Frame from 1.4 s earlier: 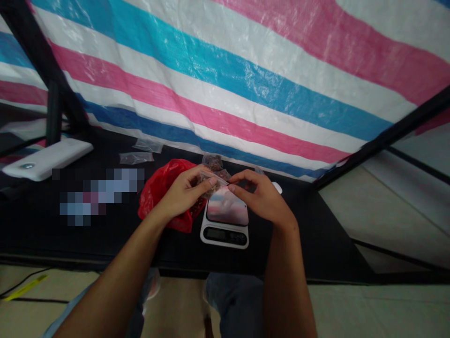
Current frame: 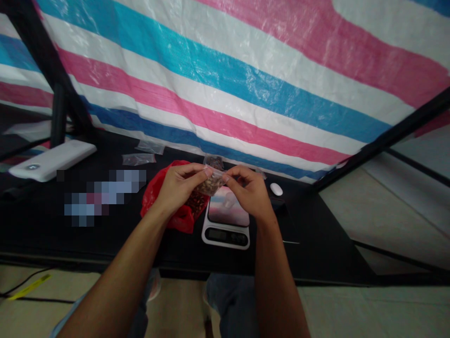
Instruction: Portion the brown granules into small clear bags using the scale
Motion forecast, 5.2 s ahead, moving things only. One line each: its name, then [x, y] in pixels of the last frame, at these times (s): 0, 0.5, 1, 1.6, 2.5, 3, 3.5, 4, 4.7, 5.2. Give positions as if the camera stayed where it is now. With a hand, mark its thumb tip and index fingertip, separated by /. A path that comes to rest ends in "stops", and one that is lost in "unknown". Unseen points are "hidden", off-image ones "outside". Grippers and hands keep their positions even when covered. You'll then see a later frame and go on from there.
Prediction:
small clear bag of brown granules: [212, 182] [212, 184] [214, 187] [209, 182] hidden hidden [220, 177] stops
small portion of brown granules: hidden hidden hidden hidden hidden hidden hidden hidden [191, 190] [234, 191]
left hand: [215, 171]/[213, 172] [213, 171]/[210, 173] [219, 175]/[216, 176] [214, 171]/[211, 174] [178, 204]/[183, 209] [178, 212]/[183, 219] unknown
right hand: [223, 176]/[223, 180] [223, 176]/[222, 180] [219, 176]/[219, 181] [221, 177]/[222, 182] [210, 184]/[209, 178] [207, 180]/[202, 181] [182, 203]/[182, 195] [182, 201]/[175, 200] [190, 193]/[185, 196] [234, 193]/[229, 192]

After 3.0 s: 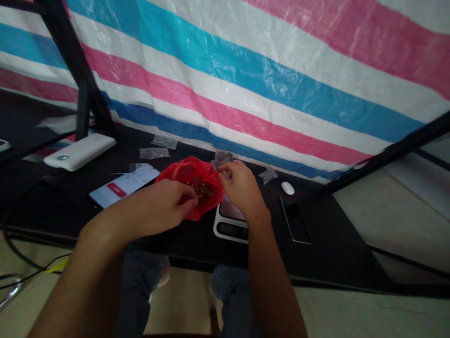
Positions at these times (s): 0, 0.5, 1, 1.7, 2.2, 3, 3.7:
red plastic bag of granules: [190, 187] [187, 190] [186, 190] [184, 191] stops
small portion of brown granules: hidden hidden hidden [204, 185] [246, 188] [242, 194] [241, 198]
right hand: [220, 176]/[215, 177] [194, 197]/[195, 189] [195, 195]/[188, 194] [203, 187]/[198, 190] [247, 189]/[241, 189] [242, 195]/[238, 191] [254, 200]/[251, 203]

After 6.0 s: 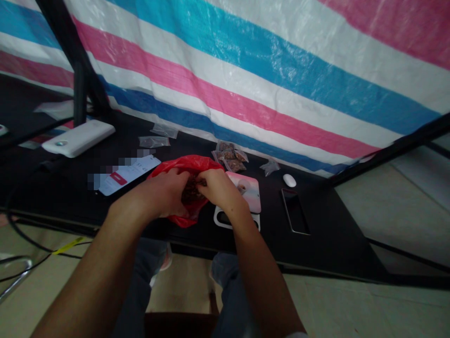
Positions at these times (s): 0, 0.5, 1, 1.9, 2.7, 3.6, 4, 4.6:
red plastic bag of granules: [184, 189] [185, 184] [187, 186] [191, 186] stops
left hand: [184, 212]/[191, 183] [192, 182]/[199, 179] [192, 195]/[198, 189] [198, 186]/[202, 188] [208, 182]/[212, 185] [235, 176]/[239, 177] [246, 179]/[250, 182] [244, 182]/[248, 184]
right hand: [201, 186]/[195, 188] [207, 183]/[200, 183] [221, 176]/[215, 176] [244, 183]/[239, 182] [266, 187]/[260, 183] [257, 173]/[249, 171] [254, 178]/[247, 180] [252, 185]/[249, 187]

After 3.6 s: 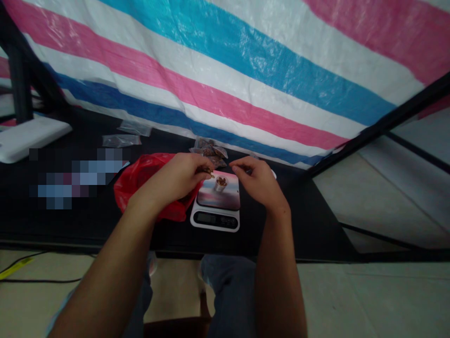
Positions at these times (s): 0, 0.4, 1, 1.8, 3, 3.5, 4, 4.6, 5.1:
left hand: [209, 174]/[215, 174] [223, 176]/[227, 178] [221, 179]/[226, 181] [224, 175]/[234, 180] [225, 173]/[234, 174] [223, 172]/[232, 173] [226, 163]/[229, 148] [216, 182]/[219, 186] [180, 230]/[191, 230]
right hand: [233, 169]/[225, 168] [231, 174]/[224, 176] [229, 181]/[226, 184] [231, 181]/[226, 184] [235, 180]/[231, 182] [229, 182]/[224, 182] [221, 170]/[218, 166] [225, 180]/[220, 179] [230, 174]/[220, 172]

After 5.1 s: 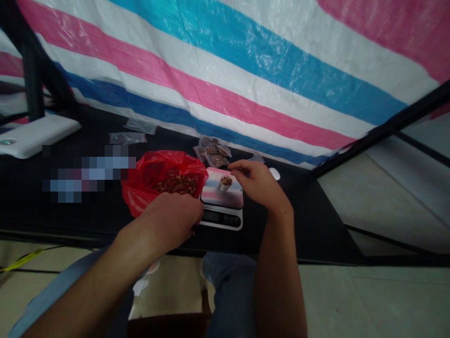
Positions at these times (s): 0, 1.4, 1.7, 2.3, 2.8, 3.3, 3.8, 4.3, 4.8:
left hand: [183, 227]/[194, 227] [201, 162]/[207, 166] unknown
right hand: [234, 173]/[224, 170] [229, 163]/[221, 163] [182, 189]/[175, 190] [179, 183]/[174, 189] [217, 170]/[214, 173] [231, 175]/[225, 178] [229, 175]/[221, 183] [233, 168]/[225, 169] [227, 172]/[227, 170]

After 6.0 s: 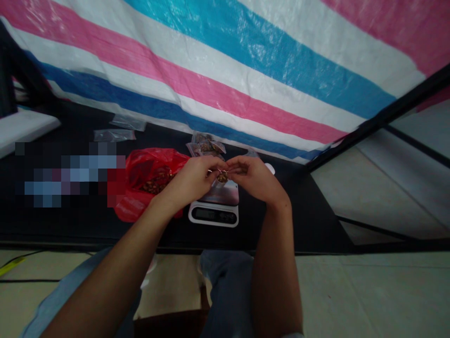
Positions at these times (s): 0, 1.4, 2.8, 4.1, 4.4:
left hand: [219, 172]/[229, 170] [218, 166]/[223, 165] [219, 177]/[231, 173] [218, 173]/[227, 167] [206, 158]/[209, 155]
right hand: [225, 176]/[221, 170] [228, 170]/[225, 178] [245, 156]/[241, 158] [255, 155]/[252, 156] [252, 156]/[258, 149]

